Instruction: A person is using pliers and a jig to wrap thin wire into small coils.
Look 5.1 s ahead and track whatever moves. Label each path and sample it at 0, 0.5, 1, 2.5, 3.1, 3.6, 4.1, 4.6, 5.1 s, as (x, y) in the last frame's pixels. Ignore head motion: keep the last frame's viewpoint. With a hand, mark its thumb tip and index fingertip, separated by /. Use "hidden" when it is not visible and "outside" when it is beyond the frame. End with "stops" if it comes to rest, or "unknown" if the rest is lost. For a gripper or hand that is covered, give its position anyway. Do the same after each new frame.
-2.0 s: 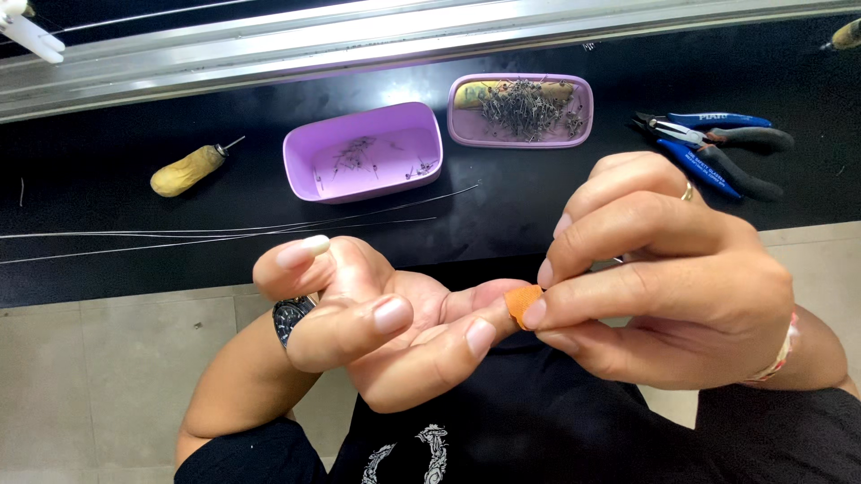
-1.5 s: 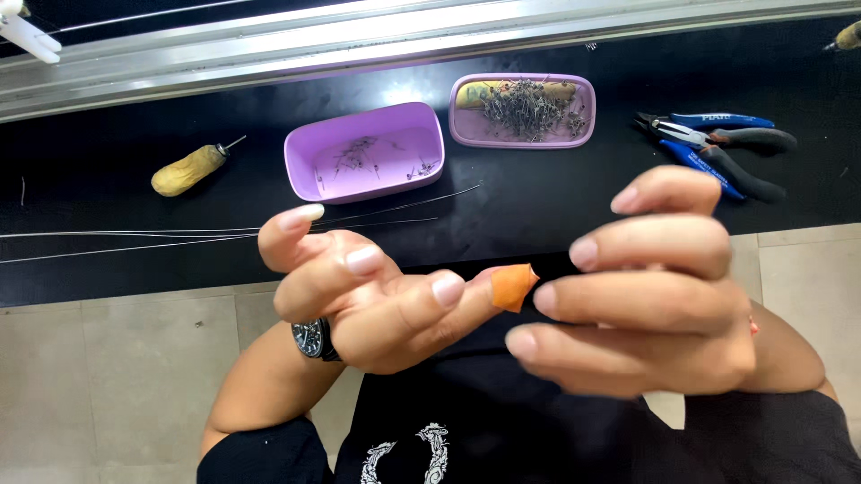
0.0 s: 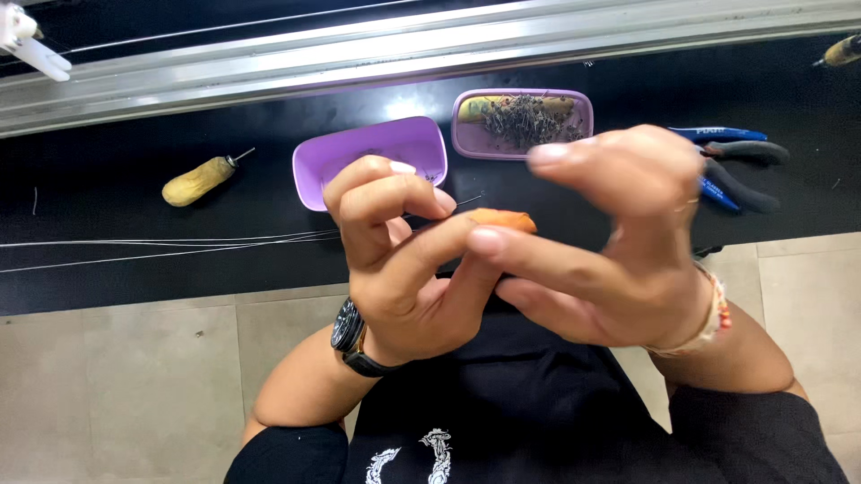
black-handled needle-nose pliers: (721, 159) (721, 159) (721, 159) (721, 159) (735, 161) (730, 156) (727, 153) (738, 132) (566, 128)
left hand: (492, 226)/(505, 214) (508, 241)/(518, 223) (505, 232)/(522, 223) (475, 223)/(492, 210) (217, 248)/(218, 243) (256, 269)/(245, 276) (260, 285)/(233, 316) (207, 245)/(185, 297) (211, 192)/(156, 183)
right hand: (512, 285)/(482, 229) (560, 275)/(573, 202) (571, 238)/(546, 212) (514, 227)/(500, 207) (729, 185)/(744, 142) unknown

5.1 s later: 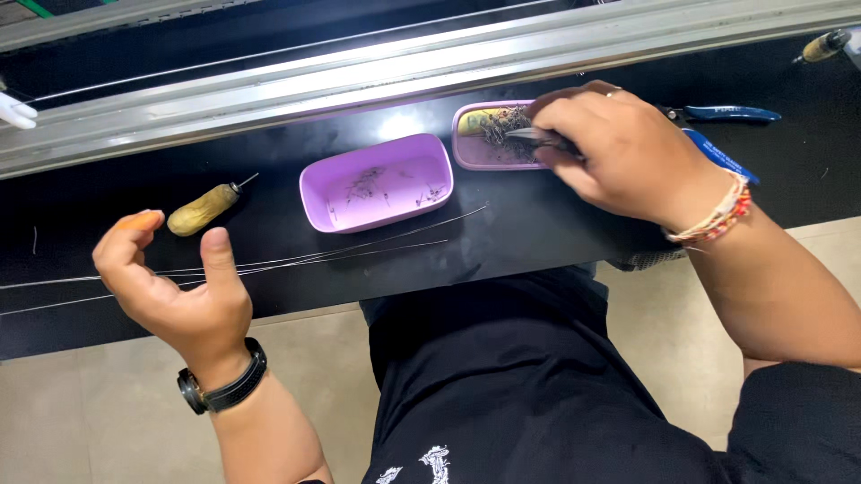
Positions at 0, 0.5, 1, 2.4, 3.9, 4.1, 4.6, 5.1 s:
black-handled needle-nose pliers: (554, 140) (526, 137) (536, 181) (545, 139) (515, 148) (514, 147) (542, 197) (561, 240)
wooden-handled pin jig: (204, 208) (204, 208) (204, 208) (215, 199) (213, 200) (214, 199) (198, 221) (328, 293)
left hand: (207, 229)/(151, 224) (228, 234)/(173, 223) (214, 229)/(153, 219) (218, 208)/(213, 184) (220, 208)/(211, 182) (228, 208)/(217, 179) (207, 217)/(195, 195) (332, 305)/(314, 266)
right hand: (546, 154)/(542, 129) (546, 148)/(525, 125) (545, 181)/(530, 173) (576, 151)/(544, 110) (540, 147)/(514, 131) (548, 143)/(515, 126) (561, 189)/(537, 185) (585, 219)/(563, 224)

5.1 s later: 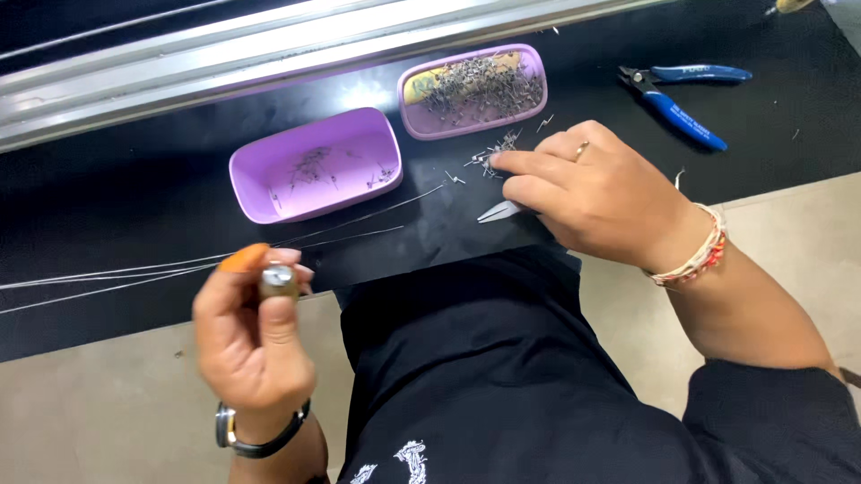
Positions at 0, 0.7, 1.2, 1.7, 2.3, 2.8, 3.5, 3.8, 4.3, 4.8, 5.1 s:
black-handled needle-nose pliers: (514, 208) (557, 136) (579, 129) (662, 168) (645, 263) (653, 321) (567, 180) (541, 195) (528, 233) (518, 243) (532, 244)
wooden-handled pin jig: (277, 285) (374, 295) (418, 272) (498, 277) (489, 258) (455, 275) (396, 259) (356, 241) (353, 249) (357, 257) (340, 262)
bunch of small wire coils: (495, 153) (513, 160) stops
small wire coil: hidden hidden hidden (569, 198) (542, 191) (516, 225) (475, 204) (432, 186) (433, 200) (454, 209) (429, 212)
left hand: (278, 297)/(255, 258) (406, 297)/(394, 255) (458, 271)/(448, 220) (552, 268)/(542, 208) (535, 242)/(524, 183) (515, 265)/(520, 217) (458, 257)/(466, 201) (422, 237)/(426, 180) (423, 246)/(421, 201) (425, 257)/(426, 208) (414, 266)/(408, 227)
right hand: (542, 184)/(519, 192) (557, 129)/(548, 129) (568, 128)/(560, 123) (577, 203)/(621, 180) (566, 216)/(615, 241) (591, 262)/(581, 271) (590, 227)/(514, 183) (599, 216)/(496, 145) (534, 273)/(526, 185) (544, 287)/(504, 204) (554, 297)/(520, 200)

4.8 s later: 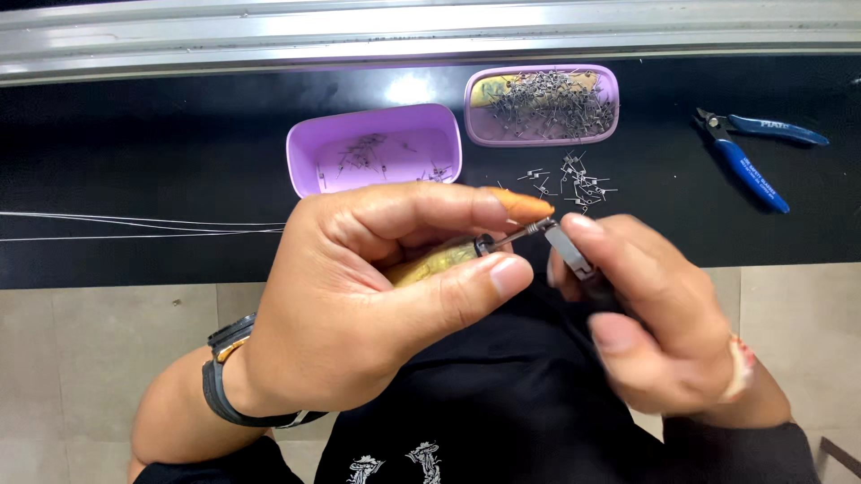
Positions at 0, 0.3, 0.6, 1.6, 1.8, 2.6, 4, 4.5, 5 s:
black-handled needle-nose pliers: (585, 272) (600, 276) (585, 276) (571, 268) (567, 272) (574, 277) (550, 357) (519, 366) (765, 201)
wooden-handled pin jig: (437, 262) (422, 265) (425, 264) (459, 249) (458, 260) (428, 264) hidden hidden hidden
small wire coil: (534, 227) (526, 231) (526, 232) hidden hidden (531, 226) (372, 420) (400, 413) hidden
left hand: (511, 276)/(517, 224) (501, 284)/(499, 241) (505, 282)/(501, 243) (480, 270)/(530, 224) (494, 271)/(535, 227) (502, 276)/(506, 235) (371, 419)/(383, 386) (372, 424)/(393, 384) (333, 181)/(330, 148)
right hand: (606, 322)/(577, 229) (614, 333)/(596, 228) (599, 332)/(582, 235) (571, 329)/(582, 236) (565, 330)/(575, 238) (591, 337)/(577, 242) (553, 333)/(504, 365) (531, 335)/(463, 372) (720, 202)/(738, 166)

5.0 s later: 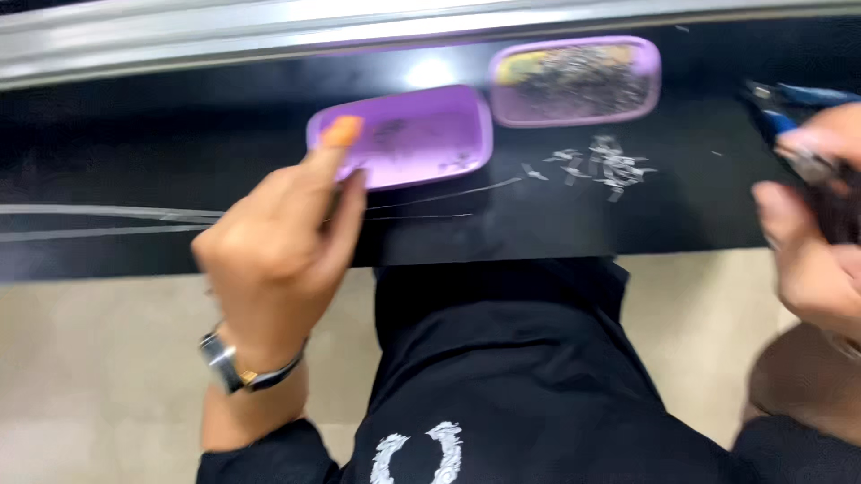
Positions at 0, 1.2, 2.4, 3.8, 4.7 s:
black-handled needle-nose pliers: (815, 175) (646, 155) (723, 189) (695, 209) (608, 229)
wooden-handled pin jig: hidden (455, 269) hidden (556, 260) (459, 237)
left hand: (353, 168)/(350, 134) (503, 266)/(493, 222) (583, 247)/(613, 225) (563, 261)/(614, 245) (532, 246)/(548, 181)
right hand: (763, 178)/(785, 137) (580, 197)/(608, 163) (631, 227)/(679, 184) (616, 245)/(657, 208) (597, 276)/(620, 193)

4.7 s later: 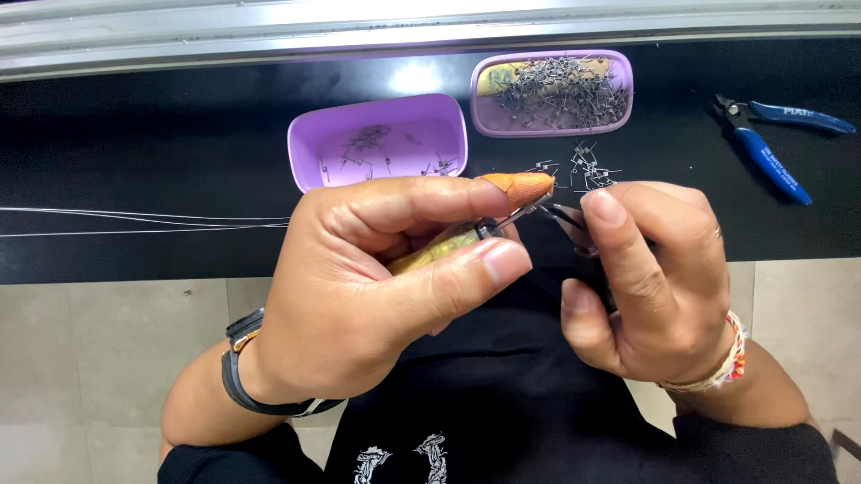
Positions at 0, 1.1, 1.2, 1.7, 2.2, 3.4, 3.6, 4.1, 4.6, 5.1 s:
black-handled needle-nose pliers: (589, 242) (606, 287) (607, 274) (573, 264) (591, 281) (622, 287) (588, 318) (543, 342) (545, 313) (553, 234)
wooden-handled pin jig: (439, 249) (441, 283) (438, 274) (457, 255) (435, 260) (360, 289) (358, 296) (353, 317) (348, 340) (374, 216)
small wire coil: (530, 208) (546, 251) (548, 237) (537, 205) (533, 220) (427, 289) (402, 372) (408, 400) (399, 367) (455, 168)
left hand: (511, 260)/(528, 194) (515, 298)/(518, 256) (518, 284)/(513, 240) (490, 262)/(520, 238) (504, 270)/(512, 224) (447, 300)/(421, 274) (422, 383)/(409, 341) (385, 426)/(399, 382) (417, 381)/(411, 326) (451, 216)/(453, 166)
right hand: (578, 288)/(600, 207) (622, 336)/(596, 242) (626, 344)/(604, 229) (574, 320)/(581, 232) (619, 332)/(569, 230) (624, 329)/(591, 285) (591, 329)/(547, 329) (556, 299)/(480, 362) (558, 345)/(506, 320) (560, 272)/(540, 181)

